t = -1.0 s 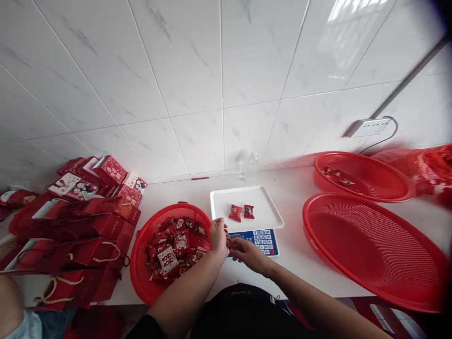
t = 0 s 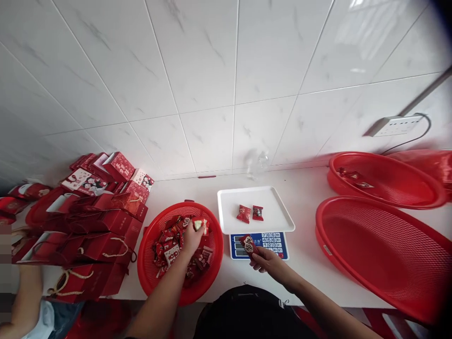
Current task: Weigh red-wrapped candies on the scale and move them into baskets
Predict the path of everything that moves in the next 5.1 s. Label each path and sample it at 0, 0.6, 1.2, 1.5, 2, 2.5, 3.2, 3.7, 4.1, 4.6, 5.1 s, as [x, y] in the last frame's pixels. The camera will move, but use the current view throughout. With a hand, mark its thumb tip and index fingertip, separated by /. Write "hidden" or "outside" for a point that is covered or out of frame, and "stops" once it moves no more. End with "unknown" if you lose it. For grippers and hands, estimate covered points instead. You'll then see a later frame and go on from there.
red candy with round emblem: [248, 245] [260, 247] [260, 244] [262, 246] [255, 249] [250, 250] [256, 251] [255, 252] [256, 252] [252, 251] [253, 250]
red packet with cream stripes: [201, 226] [239, 192] [242, 195] [246, 196] stops
orange-red candy: hidden hidden hidden hidden hidden hidden hidden hidden [187, 225] [185, 231] [221, 216]
left hand: [205, 225]/[203, 224] [237, 199]/[238, 191] [240, 202]/[239, 192] [241, 204]/[247, 202] [202, 240]/[202, 229] [195, 246]/[195, 237] [196, 236]/[192, 224] [193, 236]/[193, 230] [191, 239]/[194, 232] [181, 235]/[184, 230] [218, 221]/[220, 216]
right hand: [250, 253]/[253, 259] [261, 255]/[265, 262] [261, 252]/[264, 259] [263, 253]/[266, 260] [257, 257]/[258, 262] [251, 258]/[252, 264] [256, 262]/[257, 265] [257, 263]/[257, 266] [257, 262]/[257, 265] [253, 261]/[253, 264] [255, 259]/[256, 264]

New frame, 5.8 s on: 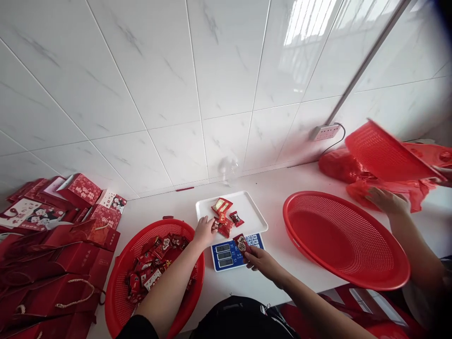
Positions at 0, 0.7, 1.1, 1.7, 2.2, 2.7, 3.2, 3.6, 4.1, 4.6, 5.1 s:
red candy with round emblem: [242, 244] [208, 232] [208, 232] [216, 219] [226, 213] [226, 213] [226, 213] [226, 213] [228, 215] [284, 209] [312, 229]
large red plastic basket: [343, 239] [343, 239] [343, 239] [343, 239] [344, 237] [327, 236] [318, 230] stops
left hand: [216, 228]/[216, 221] [204, 284]/[198, 259] [206, 254]/[202, 235] [220, 224]/[217, 219] [215, 229]/[215, 223] [214, 228]/[216, 218] [199, 264]/[193, 247] [198, 266]/[192, 249] [200, 266]/[194, 250] [198, 265]/[193, 250] [198, 271]/[198, 247]
right hand: [242, 252]/[244, 257] [244, 264]/[240, 259] [252, 265]/[248, 262] [262, 269]/[257, 265] [298, 245]/[296, 236] [288, 244]/[282, 233] [258, 233]/[258, 220] [222, 232]/[222, 213] [231, 218]/[225, 209] [280, 211]/[280, 206] [235, 231]/[227, 220]

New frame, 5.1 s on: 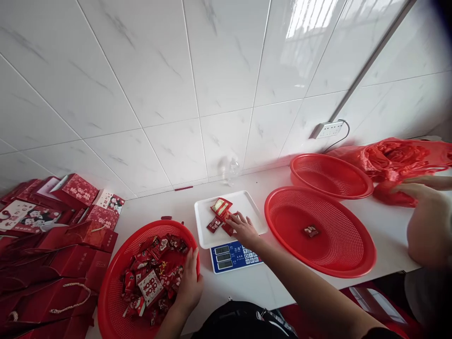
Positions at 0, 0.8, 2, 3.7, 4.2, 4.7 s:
small red candy: [228, 228] [295, 222] hidden hidden hidden hidden
white packet with red characters: [150, 286] [150, 286] [150, 286] [150, 286] [142, 270] [143, 267]
left hand: [197, 274]/[197, 249] [190, 305]/[198, 267] [199, 289]/[196, 266] [184, 317]/[187, 282] [164, 279]/[151, 256] [155, 262]/[151, 255]
right hand: [235, 232]/[226, 221] [244, 223]/[241, 215] [280, 217]/[281, 210] unknown

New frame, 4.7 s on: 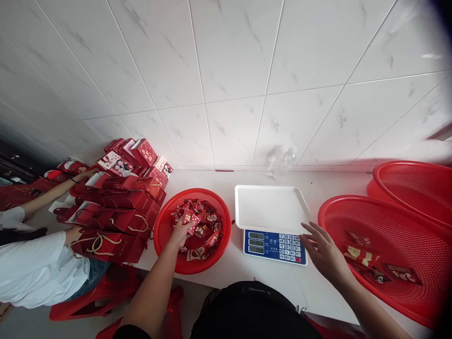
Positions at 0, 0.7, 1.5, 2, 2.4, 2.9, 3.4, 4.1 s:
white packet with red characters: [189, 220] [198, 224] hidden hidden hidden hidden hidden hidden
red packet with gold print: hidden hidden hidden [199, 223] [216, 216] [273, 226] [267, 204] [267, 204]
small pink-red candy: hidden hidden hidden hidden hidden hidden [252, 235] [286, 212]
large red square packet: hidden hidden hidden hidden hidden [234, 237] [247, 251] [248, 241]
left hand: [196, 221]/[192, 215] [204, 229]/[190, 217] [212, 233]/[199, 217] [193, 218]/[187, 214] [209, 212]/[205, 205] [244, 230]/[239, 225] [256, 235]/[253, 232] [259, 230]/[257, 228]
right hand: [300, 234]/[299, 225] [298, 240]/[296, 232] [292, 242]/[288, 236] [294, 244]/[289, 237] [269, 237]/[264, 229] [277, 220]/[272, 220] [257, 240]/[255, 239] [283, 223]/[284, 220]

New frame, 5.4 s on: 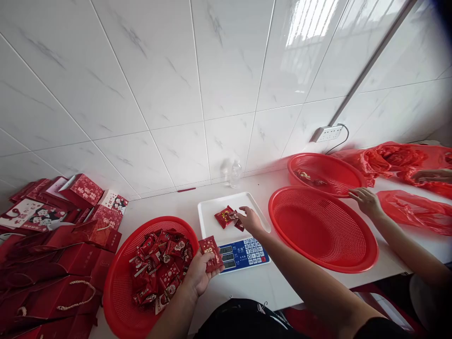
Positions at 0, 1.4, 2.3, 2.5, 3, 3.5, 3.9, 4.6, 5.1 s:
small pink-red candy: [244, 221] [244, 221] [244, 221] [244, 221] [244, 221] [244, 221] [243, 213] [241, 201] [239, 208]
large red square packet: [210, 253] [234, 229] stops
small red patterned candy: hidden hidden hidden hidden [216, 253] [242, 234] [238, 214] [237, 211] hidden
bunch of red candies: hidden hidden [158, 258] [169, 255] [203, 247] [213, 250] [206, 260] [208, 262] [213, 267]
left hand: [215, 255]/[214, 246] [167, 287]/[160, 270] [171, 259]/[165, 253] unknown
right hand: [235, 213]/[238, 210] [235, 260]/[230, 254] [238, 266]/[231, 257] [240, 266]/[233, 257] [218, 255]/[214, 244] [242, 237]/[240, 231] [237, 218]/[236, 208] [240, 205]/[244, 204] [235, 230]/[233, 226]

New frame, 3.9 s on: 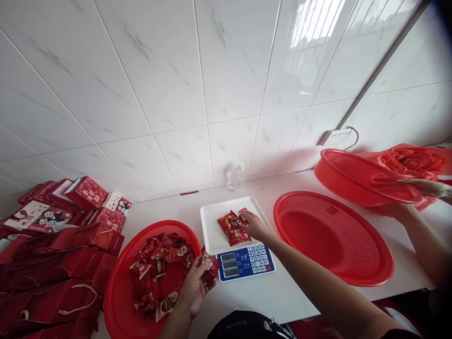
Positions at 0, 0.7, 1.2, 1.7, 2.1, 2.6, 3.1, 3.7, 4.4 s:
small pink-red candy: [247, 217] [245, 205] [243, 212] stops
large red square packet: [238, 234] [238, 234] [238, 234] [238, 234] [238, 234] [238, 234] [238, 234] [234, 232] [316, 243]
red and white candy: hidden hidden hidden [237, 276] [243, 270] [251, 236] hidden hidden hidden
bunch of red candies: [208, 267] [210, 269] [215, 275] [229, 286] [210, 277] [208, 284] [216, 286] [212, 290] [236, 285]
left hand: [209, 260]/[206, 255] [211, 262]/[208, 255] [217, 268]/[216, 262] [232, 273]/[233, 273] [215, 268]/[212, 263] [207, 270]/[209, 267] [210, 269]/[214, 275] [207, 276]/[207, 278] [231, 269]/[232, 272]
right hand: [240, 223]/[239, 212] [243, 210]/[247, 208] [239, 236]/[236, 231] [237, 273]/[242, 277] [245, 265]/[244, 267] [253, 234]/[250, 236] [238, 254]/[235, 249] [238, 235]/[228, 230] [285, 230]/[280, 218]

